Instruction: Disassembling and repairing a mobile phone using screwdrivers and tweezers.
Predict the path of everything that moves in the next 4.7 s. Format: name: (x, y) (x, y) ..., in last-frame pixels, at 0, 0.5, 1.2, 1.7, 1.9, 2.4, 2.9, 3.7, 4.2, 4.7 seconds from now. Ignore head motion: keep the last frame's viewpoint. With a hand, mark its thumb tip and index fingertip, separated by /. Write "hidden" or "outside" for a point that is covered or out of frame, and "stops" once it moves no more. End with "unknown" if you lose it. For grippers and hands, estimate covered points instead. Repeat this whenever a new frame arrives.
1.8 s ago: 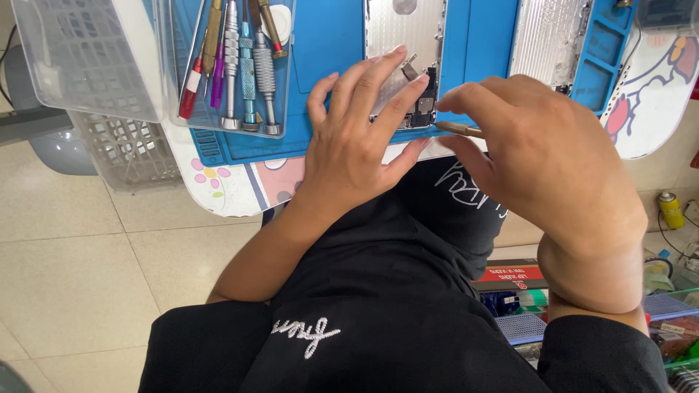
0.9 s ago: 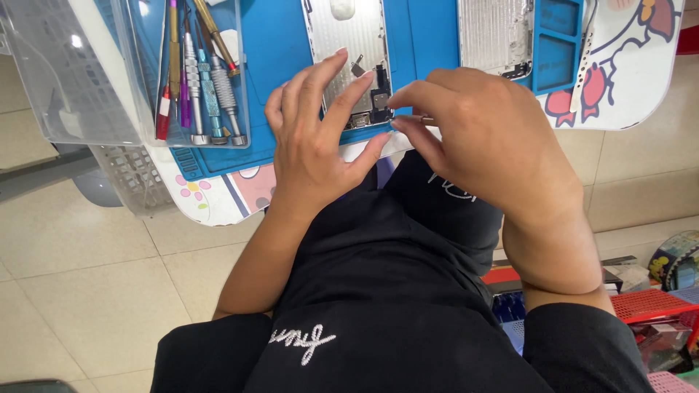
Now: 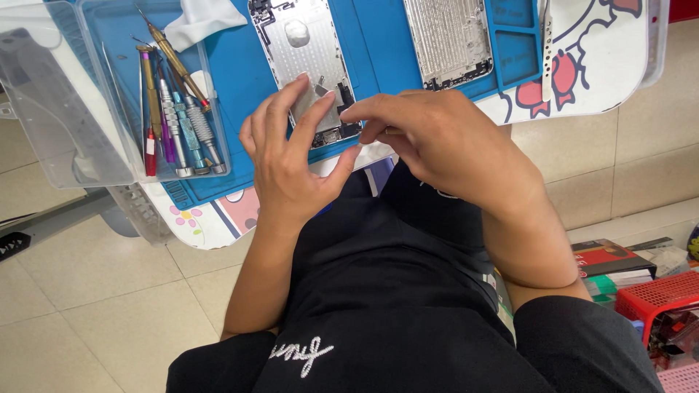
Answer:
gold precision screwdriver: (388, 131) (417, 107) (417, 121) (415, 122) (415, 122) (422, 108) (427, 103) (388, 83) (376, 104) (372, 103)
left hand: (356, 150)/(332, 97) (353, 149)/(328, 101) (353, 148)/(341, 121) (354, 148)/(336, 115) (353, 148)/(337, 115) (350, 153)/(338, 116) (330, 158)/(313, 111) (306, 150)/(306, 106) (316, 143)/(313, 101) (315, 142)/(311, 100)
right hand: (382, 140)/(351, 111) (393, 114)/(412, 66) (399, 117)/(424, 91) (397, 118)/(414, 93) (396, 117)/(414, 91) (408, 101)/(438, 77) (431, 89)/(448, 71) (390, 77)/(423, 25) (378, 102)/(392, 61) (382, 98)/(394, 58)

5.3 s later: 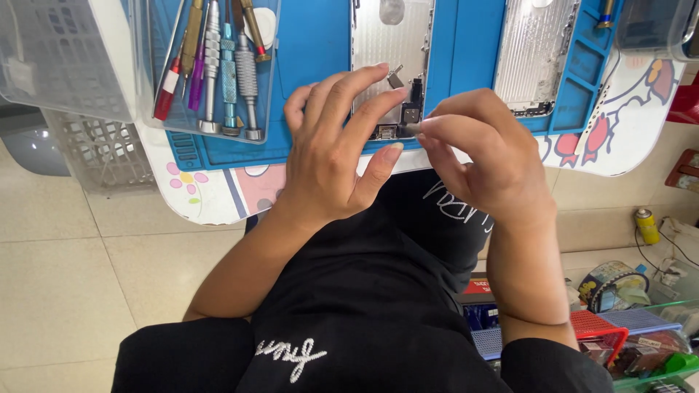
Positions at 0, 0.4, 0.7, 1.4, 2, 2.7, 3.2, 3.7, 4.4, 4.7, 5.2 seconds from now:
gold precision screwdriver: (417, 129) (437, 155) (468, 113) (454, 128) (450, 129) (415, 139) (426, 137) (425, 140) (453, 150) (501, 136) (492, 137)
right hand: (419, 130)/(431, 116) (406, 155)/(422, 141) (432, 106)/(435, 113) (419, 120)/(423, 122) (413, 137)/(451, 94) (418, 147)/(419, 130) (418, 141)/(434, 129) (424, 146)/(418, 124) (438, 152)/(416, 121) (480, 141)/(493, 93) (481, 125)/(563, 99)

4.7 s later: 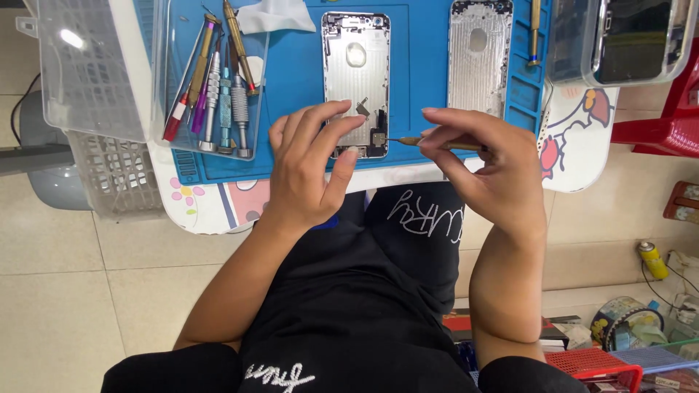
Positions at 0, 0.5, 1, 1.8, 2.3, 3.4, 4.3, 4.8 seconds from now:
gold precision screwdriver: (442, 144) (448, 151) (438, 155) (433, 152) (450, 133) (420, 142) (473, 144) (474, 143)
black loudspeaker module: (379, 132) (379, 132) (379, 132) (379, 132) (379, 132) (383, 135) (416, 140) (417, 141)
left hand: (355, 150)/(359, 119) (369, 155)/(364, 121) (379, 164)/(364, 125) (374, 157)/(368, 118) (375, 157)/(368, 122) (375, 160)/(367, 119) (369, 125)/(366, 107) (376, 121)/(371, 116)
right hand: (429, 150)/(430, 110) (438, 142)/(500, 117) (420, 147)/(476, 124) (418, 145)/(465, 119) (433, 136)/(484, 109) (397, 130)/(396, 113) (438, 136)/(438, 132) (439, 137)/(439, 133)

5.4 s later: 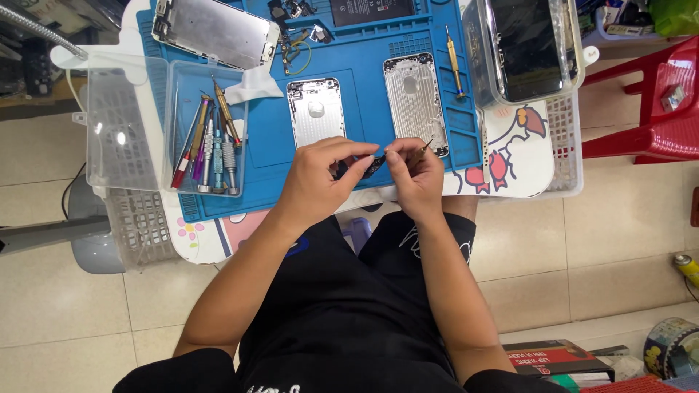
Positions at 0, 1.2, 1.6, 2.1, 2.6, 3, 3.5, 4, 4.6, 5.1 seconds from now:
gold precision screwdriver: (417, 156) (416, 154) (412, 159) (385, 113) (372, 41) (371, 39) (376, 145) (379, 150) (398, 146) (397, 145)
black loudspeaker module: (372, 166) (372, 153) (368, 158) (342, 121) (341, 66) stops
small silver metal bracket: (342, 167) hidden (350, 72) (350, 72) hidden hidden hidden hidden hidden hidden
left hand: (367, 161)/(375, 146) (362, 57)/(360, 53) (341, 140)/(346, 133) (310, 169)/(314, 163) (309, 175)/(312, 169) (313, 175)/(316, 169) (321, 179)/(322, 156) (336, 182)/(329, 140) (339, 184)/(326, 170) (339, 182)/(325, 148)
right hand: (389, 154)/(389, 151) (390, 149)/(391, 147) (386, 153)/(384, 151) (356, 110)/(358, 112) (347, 43)/(355, 46) (364, 46)/(371, 0) (387, 143)/(371, 114) (361, 148)/(358, 131) (394, 144)/(374, 149) (386, 143)/(381, 141)

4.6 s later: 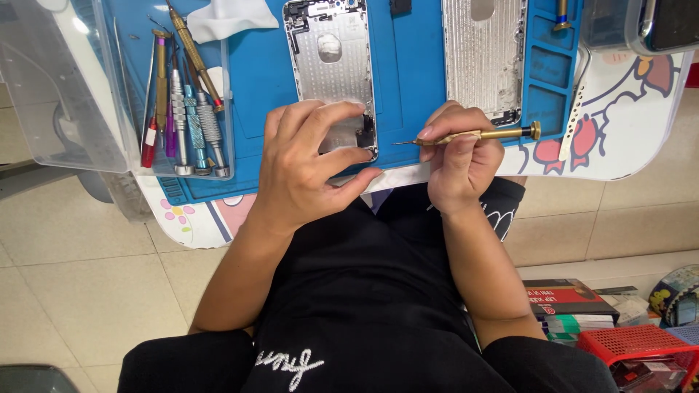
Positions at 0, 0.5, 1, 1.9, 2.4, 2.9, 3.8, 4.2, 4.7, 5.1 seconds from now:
gold precision screwdriver: (472, 135) (468, 130) (449, 137) (430, 139) (461, 127) (456, 131) (449, 129) (448, 130) (553, 65) (475, 39)
black loudspeaker module: (401, 5) (401, 5) (401, 5) (401, 5) (401, 5) (401, 5) outside outside outside outside
left hand: (379, 176)/(363, 160) (379, 172)/(362, 130) (379, 184)/(372, 118) (384, 176)/(365, 109) (356, 99)/(340, 56) (411, 29)/outside (411, 12)/outside outside outside outside
right hand: (468, 137)/(432, 132) (453, 128)/(442, 120) (433, 136)/(428, 132) (446, 136)/(433, 128) (493, 127)/(467, 117) (484, 129)/(459, 122) (477, 126)/(456, 120) (474, 128)/(450, 123) (540, 68)/(486, 90) (413, 1)/outside

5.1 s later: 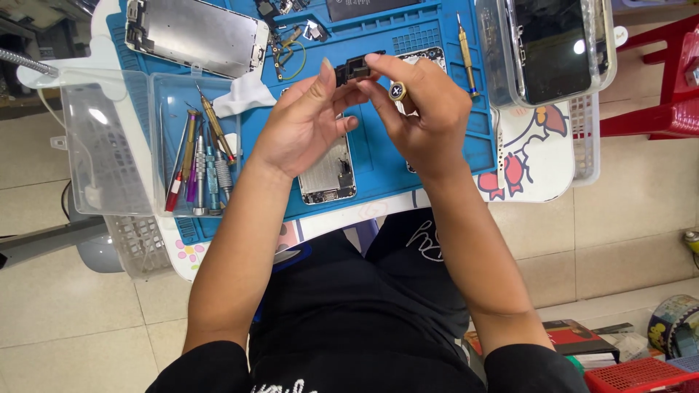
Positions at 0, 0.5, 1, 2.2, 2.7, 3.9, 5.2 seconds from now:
gold precision screwdriver: (402, 98) (399, 88) (415, 85) (374, 161) (365, 184) (359, 187) (346, 199)
black loudspeaker module: (356, 69) (361, 68) (342, 65) stops
left hand: (317, 67)/(360, 77) (324, 64)/(362, 78) (356, 82)/(337, 49) (303, 196)/(302, 171) (337, 216)/(320, 168) (339, 217)/(324, 171) (333, 219)/(319, 173)
right hand: (363, 80)/(374, 56) (369, 76)/(382, 65) (383, 93)/(394, 90) (387, 143)/(362, 156) (369, 189)/(357, 185) (349, 188)/(347, 187) (319, 200)/(330, 194)

